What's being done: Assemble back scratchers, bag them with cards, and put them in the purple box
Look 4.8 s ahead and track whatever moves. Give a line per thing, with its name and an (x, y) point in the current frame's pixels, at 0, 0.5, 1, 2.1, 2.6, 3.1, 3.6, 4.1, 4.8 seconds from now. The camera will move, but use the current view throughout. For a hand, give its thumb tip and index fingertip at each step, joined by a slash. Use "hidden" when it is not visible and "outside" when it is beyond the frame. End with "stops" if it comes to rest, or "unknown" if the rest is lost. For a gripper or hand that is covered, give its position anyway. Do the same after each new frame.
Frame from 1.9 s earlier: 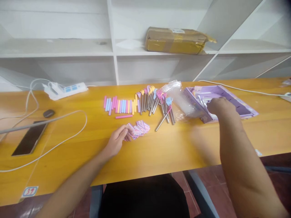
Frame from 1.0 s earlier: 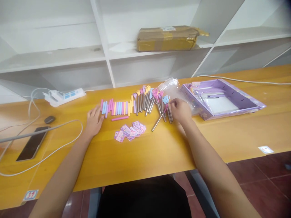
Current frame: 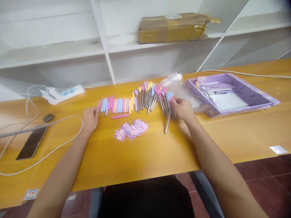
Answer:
pink handle sleeve: (100, 105) (98, 108) (125, 122) (126, 130) (126, 130) (127, 130) (126, 131) (125, 129) (125, 129)
pink claw with telescopic metal rod: (169, 116) (170, 111) (167, 115) (152, 115) (151, 114) (152, 115) (151, 114) (150, 114) (149, 114)
left hand: (98, 111)/(99, 111) (94, 113)/(94, 110) (117, 127)/(113, 134) (120, 133)/(117, 141) stops
right hand: (172, 101)/(172, 108) (175, 96)/(174, 102) (166, 95)/(170, 103) (165, 104)/(165, 108) (165, 105)/(164, 109) (166, 102)/(165, 109) (165, 104)/(163, 109) (164, 104)/(163, 109) (162, 103)/(160, 110)

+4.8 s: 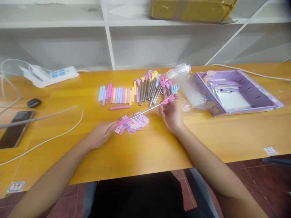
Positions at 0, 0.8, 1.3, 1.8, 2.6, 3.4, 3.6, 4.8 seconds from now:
pink handle sleeve: (124, 122) (124, 122) (124, 122) (124, 122) (124, 124) (124, 124) (118, 123) (124, 139)
pink claw with telescopic metal rod: (155, 107) (154, 107) (151, 108) (148, 112) (145, 117) (144, 117) (144, 117) (150, 128)
left hand: (118, 124)/(114, 132) (118, 125)/(115, 133) (118, 125)/(113, 133) (119, 124)/(113, 133) (119, 125)/(110, 133) (117, 124)/(109, 133) (116, 125)/(113, 130) (124, 142)/(118, 143)
right hand: (169, 96)/(165, 104) (168, 98)/(163, 105) (161, 102)/(157, 108) (157, 107)/(150, 114) (149, 114)/(144, 122) (149, 114)/(142, 122) unknown

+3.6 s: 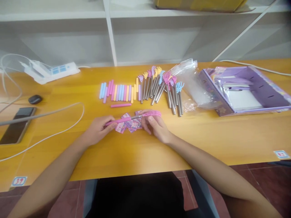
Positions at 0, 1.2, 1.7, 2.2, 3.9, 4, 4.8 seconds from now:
pink handle sleeve: (119, 121) (125, 137) (125, 139) (124, 137) (120, 132) (119, 132) (117, 130)
pink claw with telescopic metal rod: (145, 116) (152, 127) (152, 130) (153, 127) (193, 109) (181, 107) (138, 124)
left hand: (117, 124)/(113, 128) (125, 141)/(119, 142) (126, 142)/(121, 145) (125, 141)/(119, 143) (120, 134)/(121, 132) (119, 132)/(120, 132) (122, 133)/(122, 130)

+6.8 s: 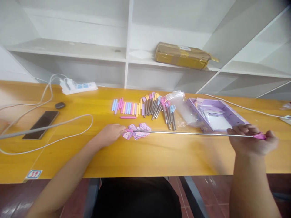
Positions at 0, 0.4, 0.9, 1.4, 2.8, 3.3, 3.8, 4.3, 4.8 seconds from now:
pink handle sleeve: (128, 130) (128, 131) (128, 128) (132, 137) (134, 138) (135, 141) (134, 140) (135, 138) (130, 133)
pink claw with telescopic metal rod: (200, 134) (205, 135) (186, 122) (147, 134) (203, 130) (215, 145) (205, 133) (156, 133) (146, 125)
left hand: (125, 130)/(121, 135) (124, 131)/(122, 135) (126, 130)/(123, 134) (133, 138)/(133, 141) (132, 139)/(130, 140) (134, 142)/(131, 143) (132, 140)/(131, 142) (134, 139)/(133, 142) (132, 133)/(129, 140)
right hand: (275, 131)/(252, 129) (288, 130)/(265, 133) (239, 109)/(222, 114) (159, 125)/(143, 133) outside/(244, 124) unknown

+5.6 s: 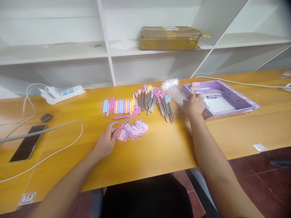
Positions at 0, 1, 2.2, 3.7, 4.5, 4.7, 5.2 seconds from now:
pink handle sleeve: (119, 130) (120, 127) (148, 123) hidden hidden (134, 134) (130, 133)
pink claw with telescopic metal rod: (131, 117) (128, 116) (149, 104) (123, 128) (122, 130) (122, 131) (113, 126)
clear plastic bag: (183, 101) (149, 90) (109, 119) (110, 123) (112, 126) (110, 126) (99, 121)
left hand: (118, 130)/(119, 124) (121, 132)/(125, 133) (111, 127)/(109, 131) (116, 129)/(116, 129) (124, 133)/(124, 134) (119, 130)/(121, 131) (106, 122)/(108, 126)
right hand: (185, 101)/(188, 98) (156, 102)/(157, 105) (148, 116)/(144, 119) (133, 132)/(130, 125) (130, 135)/(127, 125) stops

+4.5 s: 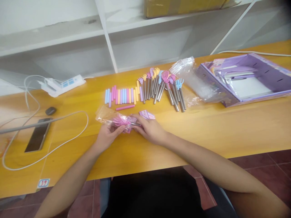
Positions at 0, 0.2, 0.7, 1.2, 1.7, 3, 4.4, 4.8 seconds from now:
pink handle sleeve: hidden (137, 126) (133, 125) (133, 126) (127, 127) (123, 126) (123, 125) (117, 121)
pink claw with telescopic metal rod: (125, 122) (124, 123) (114, 118) (114, 119) (107, 119) (104, 108) (109, 103) (99, 99)
clear plastic bag: (112, 118) (110, 118) (97, 114) (104, 115) (100, 115) (102, 106) (111, 107) (104, 106)
left hand: (126, 125)/(126, 127) (120, 123)/(123, 124) (104, 114)/(108, 118) (116, 120)/(118, 126) (117, 120)/(118, 126) (125, 125)/(124, 131) (132, 134)/(129, 138) (128, 130)/(128, 133)
right hand: (133, 127)/(130, 116) (132, 128)/(130, 117) (134, 127)/(130, 117) (132, 129)/(129, 115) (132, 131)/(129, 116) (131, 135)/(134, 129) (132, 135)/(131, 129) (136, 128)/(132, 125)

